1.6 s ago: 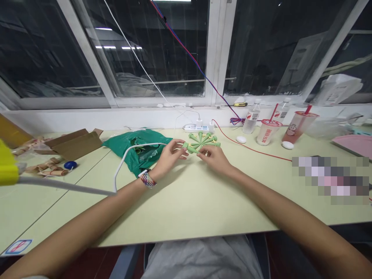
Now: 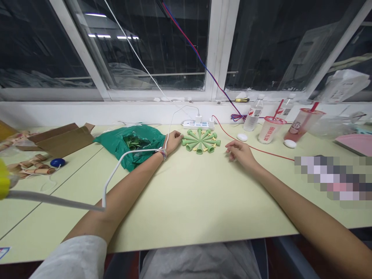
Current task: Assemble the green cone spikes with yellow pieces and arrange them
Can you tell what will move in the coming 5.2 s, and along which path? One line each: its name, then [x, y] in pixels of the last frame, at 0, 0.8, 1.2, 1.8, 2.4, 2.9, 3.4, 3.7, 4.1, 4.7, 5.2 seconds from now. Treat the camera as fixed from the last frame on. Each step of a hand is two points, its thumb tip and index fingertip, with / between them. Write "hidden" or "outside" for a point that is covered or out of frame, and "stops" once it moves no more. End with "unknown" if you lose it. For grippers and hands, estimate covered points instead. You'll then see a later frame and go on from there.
left hand: [183, 135]/[183, 136] [183, 134]/[184, 135] [181, 133]/[182, 133] [178, 143]/[176, 137] [176, 153]/[178, 152] [175, 156]/[177, 158] [181, 167]/[174, 173] stops
right hand: [229, 148]/[227, 147] [228, 150]/[226, 149] [226, 154]/[224, 155] [220, 162]/[227, 166] [219, 163]/[228, 167] [216, 165]/[225, 170] [216, 164]/[226, 171] stops

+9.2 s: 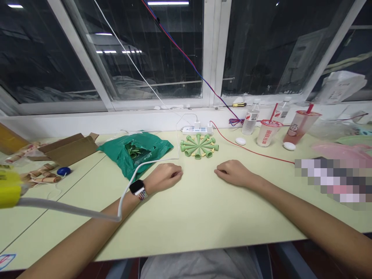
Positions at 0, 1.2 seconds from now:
right hand: [217, 170]/[228, 176] [211, 170]/[208, 168]

